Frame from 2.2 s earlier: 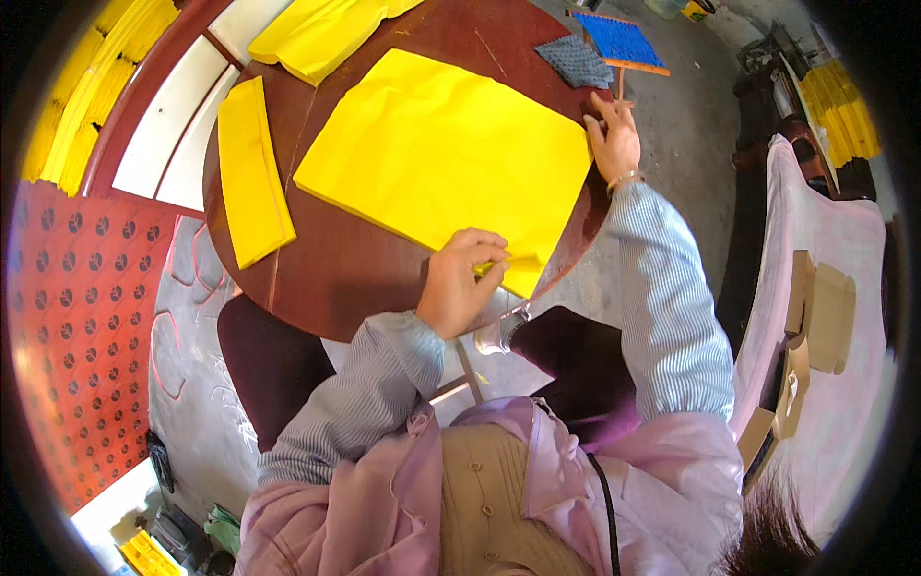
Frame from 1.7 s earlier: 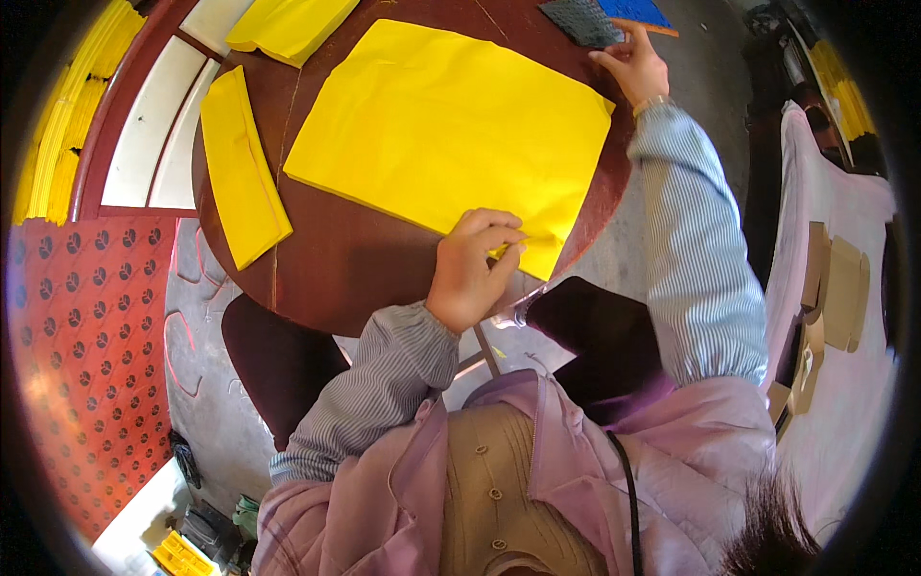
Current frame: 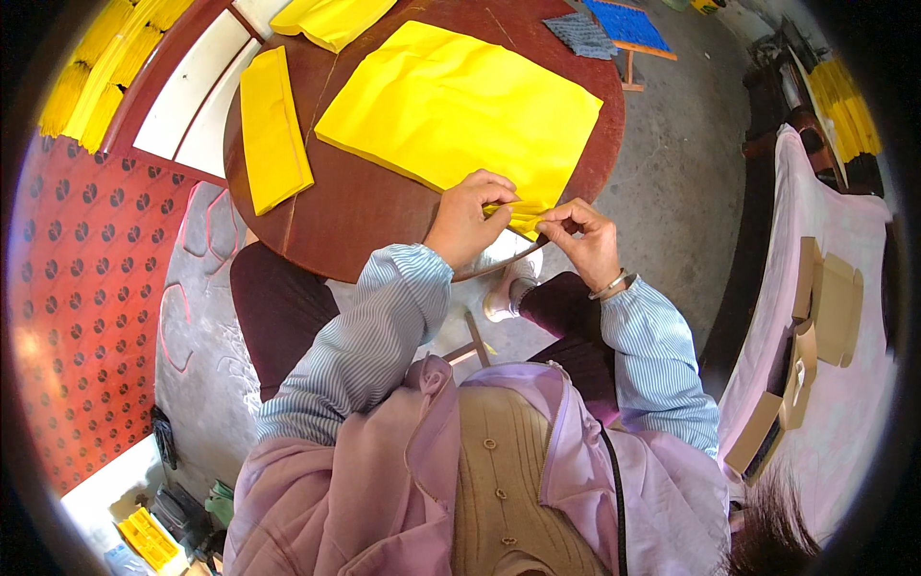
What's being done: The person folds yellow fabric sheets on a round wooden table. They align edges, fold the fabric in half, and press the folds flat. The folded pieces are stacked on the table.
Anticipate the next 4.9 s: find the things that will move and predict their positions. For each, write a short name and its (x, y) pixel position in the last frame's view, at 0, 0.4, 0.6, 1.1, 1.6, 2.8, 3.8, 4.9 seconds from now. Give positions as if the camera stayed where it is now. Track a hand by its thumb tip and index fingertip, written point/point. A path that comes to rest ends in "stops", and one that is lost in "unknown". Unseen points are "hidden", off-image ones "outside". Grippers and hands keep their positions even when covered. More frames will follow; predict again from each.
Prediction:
stack of yellow sheets: (458, 120) (458, 120) (458, 120) (458, 120) (458, 120) (454, 110) (486, 128) (493, 72)
yellow fabric sheet: (460, 112) (460, 113) (460, 113) (459, 114) (459, 113) (460, 105) (484, 146) (479, 184)
left hand: (508, 211)/(510, 200) (513, 209)/(509, 199) (512, 208)/(509, 200) (513, 213)/(512, 202) (511, 209)/(511, 200) (501, 194)/(504, 182) (443, 232)/(463, 161) (376, 208)/(404, 118)
right hand: (541, 228)/(544, 220) (541, 228)/(546, 221) (541, 229)/(545, 222) (541, 227)/(545, 220) (543, 228)/(545, 221) (534, 223)/(532, 199) (588, 234)/(581, 222) (602, 205)/(600, 193)

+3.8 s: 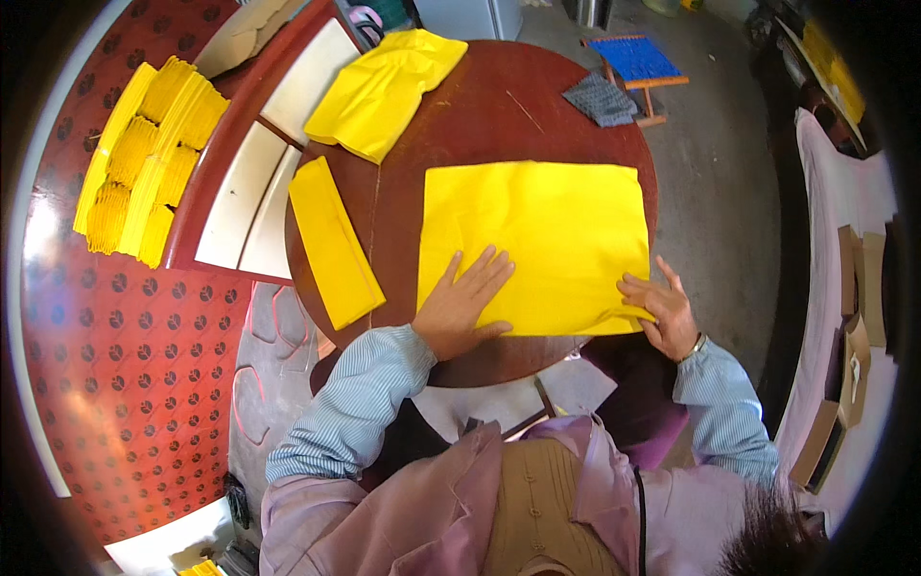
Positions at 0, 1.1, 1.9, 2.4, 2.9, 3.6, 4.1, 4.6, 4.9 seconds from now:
stack of yellow sheets: (532, 245) (531, 200) stops
yellow fabric sheet: (532, 245) (533, 285) (530, 275) (529, 277) (532, 274) (535, 266) (533, 267) (532, 243) (527, 239)
left hand: (507, 332)/(516, 266) (445, 319)/(456, 232) (433, 257)/(410, 228) (434, 260)/(403, 226) (458, 249)/(484, 227) (523, 252)/(492, 206) (512, 252)/(477, 207) (487, 230)/(457, 190) (494, 246)/(475, 224)
right hand: (636, 308)/(628, 299) (645, 280)/(642, 267) (637, 243)/(644, 229) (634, 243)/(645, 218) (628, 239)/(635, 210) (547, 255)/(545, 220) (587, 257)/(596, 221) (580, 233)/(588, 197) unknown

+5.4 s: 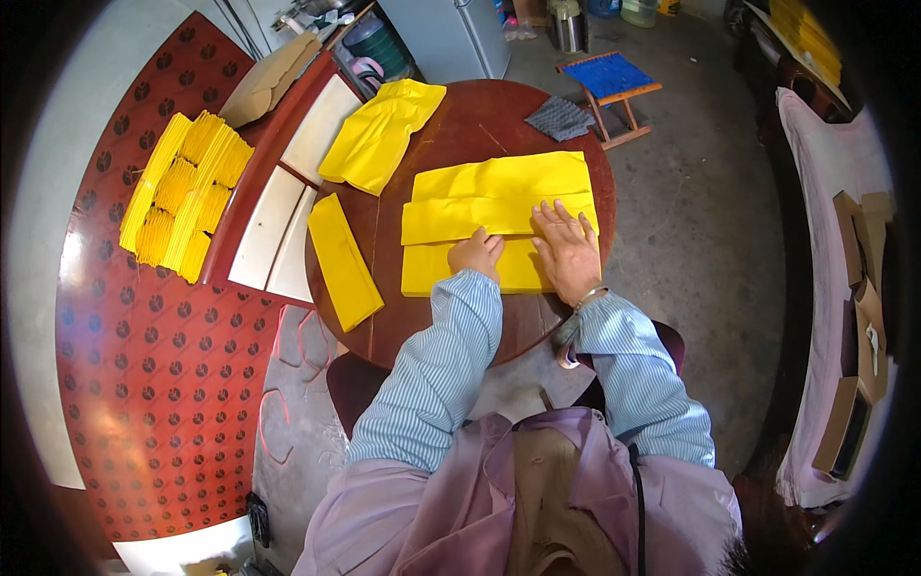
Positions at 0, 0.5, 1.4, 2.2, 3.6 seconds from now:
yellow fabric sheet: (498, 240) (455, 286) (493, 255) (503, 272) (501, 255)
left hand: (480, 226)/(480, 226) (421, 266)/(435, 238) (446, 246)/(451, 234) (439, 258)/(433, 243) (507, 281)/(514, 243)
right hand: (540, 241)/(540, 210) (546, 238)/(548, 214) (559, 184)/(564, 187) (578, 218)/(584, 215) (578, 270)/(560, 247)

